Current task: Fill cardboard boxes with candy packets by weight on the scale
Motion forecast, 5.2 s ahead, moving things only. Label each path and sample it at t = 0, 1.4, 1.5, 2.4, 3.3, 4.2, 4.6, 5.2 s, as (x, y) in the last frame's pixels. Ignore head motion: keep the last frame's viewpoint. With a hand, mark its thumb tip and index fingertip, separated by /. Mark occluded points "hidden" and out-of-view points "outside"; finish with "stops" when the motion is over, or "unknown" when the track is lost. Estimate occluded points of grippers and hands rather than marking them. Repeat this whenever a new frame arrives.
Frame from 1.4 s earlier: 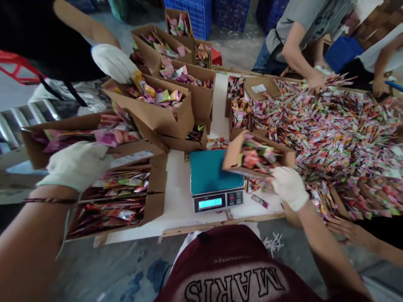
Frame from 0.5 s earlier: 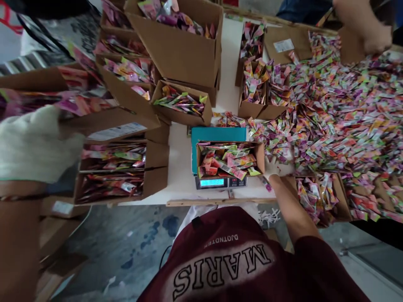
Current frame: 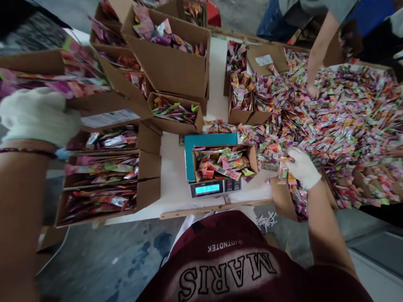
labeled cardboard box of candy: (225, 164) (225, 164) (225, 164) (226, 160) (181, 91) (178, 89) stops
open cardboard box of candy: (293, 197) (293, 197) (293, 197) (291, 199) (229, 159) (227, 171) stops
handful of candy packets: (285, 170) (223, 167) (223, 167) hidden hidden hidden hidden hidden
left hand: (83, 113)/(63, 107) (93, 115)/(59, 99) (90, 115)/(58, 95) (219, 176)/(218, 167) (182, 111)/(186, 108) (185, 116)/(182, 101) (191, 128)/(190, 109) (202, 155)/(207, 150)

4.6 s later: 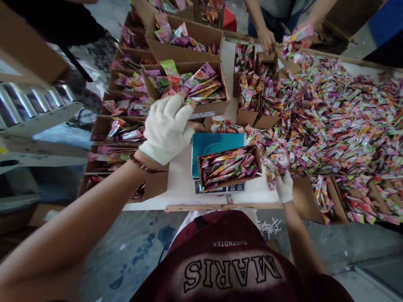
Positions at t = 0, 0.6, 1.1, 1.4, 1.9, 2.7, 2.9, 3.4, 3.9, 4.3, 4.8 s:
handful of candy packets: hidden hidden (296, 168) (281, 164) hidden hidden hidden hidden hidden hidden hidden
bunch of pink candy packets: hidden hidden hidden hidden hidden hidden hidden hidden (251, 147) (288, 156) (289, 157)
left hand: (197, 126)/(196, 107) (205, 152)/(211, 148) (183, 154)/(188, 154) (193, 155)/(198, 151) (200, 184)/(209, 180) (197, 187)/(212, 177) (202, 180)/(212, 179) (204, 173)/(202, 175) (233, 160)/(236, 163) (213, 167)/(218, 164) (221, 170)/(223, 168)
right hand: (273, 169)/(273, 166) (244, 164)/(235, 159) (301, 173)/(306, 165) (274, 168)/(278, 158) (243, 165)/(237, 159) (292, 175)/(297, 164) (283, 171)/(282, 162) (232, 167)/(226, 165) (252, 162)/(254, 157) (287, 170)/(290, 168) (299, 168)/(296, 166)

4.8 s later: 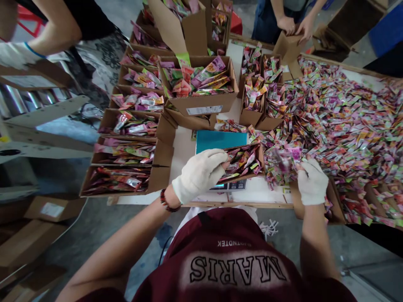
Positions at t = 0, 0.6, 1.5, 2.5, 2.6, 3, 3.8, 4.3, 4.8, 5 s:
open cardboard box of candy: (235, 164) (232, 163) (74, 115) hidden hidden hidden hidden hidden hidden hidden
open cardboard box of candy: (319, 202) (319, 202) (285, 153) (231, 165) stops
handful of candy packets: hidden hidden hidden (261, 165) (239, 160) hidden hidden hidden hidden hidden
few pink candy packets: hidden hidden hidden hidden hidden hidden hidden hidden (274, 157) (293, 160)
left hand: (227, 165)/(229, 163) (238, 180)/(237, 173) (96, 130)/(95, 127) (155, 148)/(139, 126) (160, 149)/(149, 129) (195, 171)/(197, 163) (197, 174)/(199, 168) (202, 170)/(205, 163) (191, 176)/(194, 169) (190, 173)/(193, 165)
right hand: (300, 167)/(297, 166) (294, 168)/(295, 161) (287, 178)/(285, 178) (262, 164)/(259, 161) (246, 161)/(244, 159) (230, 168)/(225, 152) (315, 172)/(318, 161) (242, 163)/(241, 159) (271, 159)/(268, 154) (292, 164)/(297, 150)

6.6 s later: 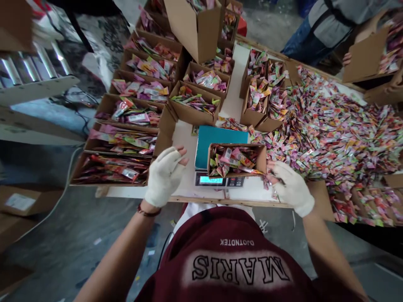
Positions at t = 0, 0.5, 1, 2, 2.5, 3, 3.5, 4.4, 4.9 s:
open cardboard box of candy: (237, 160) (238, 164) (230, 155) (167, 50) (166, 46) (166, 46) hidden hidden hidden
open cardboard box of candy: (331, 202) (331, 202) (324, 203) (285, 149) (232, 148) stops
left hand: (187, 160)/(188, 154) (220, 168)/(223, 161) (218, 169)/(220, 170) (172, 72)/(150, 57) (171, 138)/(162, 121) (181, 163)/(180, 152) (214, 148)/(205, 128) (190, 160)/(184, 149) (187, 165)/(184, 155)
right hand: (270, 178)/(266, 169) (262, 179)/(253, 176) (304, 182)/(308, 173) (291, 170)/(285, 167) (262, 162)/(263, 152) unknown

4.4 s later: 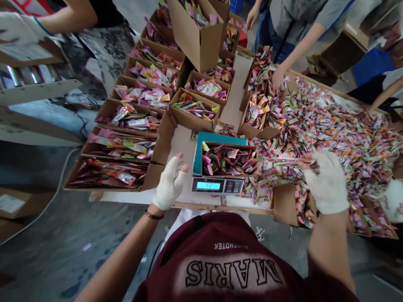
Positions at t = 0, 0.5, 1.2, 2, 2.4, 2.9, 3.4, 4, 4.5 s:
open cardboard box of candy: (229, 159) (229, 159) (229, 159) (229, 159) (229, 158) (182, 72) (182, 59) stops
open cardboard box of candy: (293, 206) (293, 206) (293, 206) (293, 206) (293, 206) (293, 205) (285, 189) (229, 151) (229, 156)
long candy packet: hidden hidden hidden (248, 155) (284, 159) hidden hidden hidden hidden
left hand: (188, 168)/(183, 155) (185, 172)/(182, 161) (190, 169)/(188, 158) (213, 169)/(215, 154) (226, 176)/(226, 172) (186, 94)/(180, 94) (200, 70)/(181, 64) (199, 132)/(198, 117) (185, 176)/(182, 169)
right hand: (299, 163)/(302, 159) (230, 153)/(237, 154) (308, 173)/(317, 164) (253, 156)/(252, 155) (296, 160)/(295, 158) (291, 191)/(291, 188) (290, 197)/(286, 196) (226, 168)/(223, 164) (263, 155)/(265, 147)

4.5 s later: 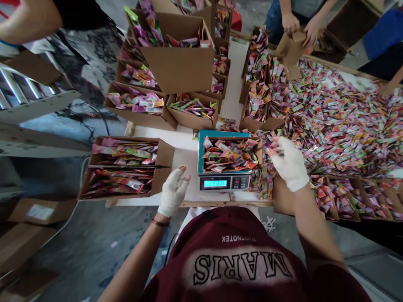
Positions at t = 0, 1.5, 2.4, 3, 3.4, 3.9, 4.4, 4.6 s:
cardboard box of dark red candy: (122, 183) (127, 153) stops
cardboard box of pink and green candy: (128, 153) (134, 126) (55, 102) hidden hidden hidden hidden hidden
red and white candy packet: hidden hidden (289, 148) (239, 152) hidden hidden hidden hidden
orange-pink candy packet: hidden hidden hidden hidden hidden hidden (242, 160) (262, 150)
left hand: (189, 177)/(186, 170) (154, 164)/(160, 166) (195, 181)/(194, 182) (194, 184)/(194, 185) (182, 168)/(183, 163) (228, 168)/(232, 155) (225, 170)/(227, 157) (230, 173)/(231, 163)
right hand: (268, 151)/(269, 141) (262, 164)/(259, 151) (294, 156)/(295, 145) (250, 153)/(249, 155) (298, 159)/(297, 155) (255, 159)/(245, 158) (254, 159)/(250, 161) (278, 152)/(273, 153)

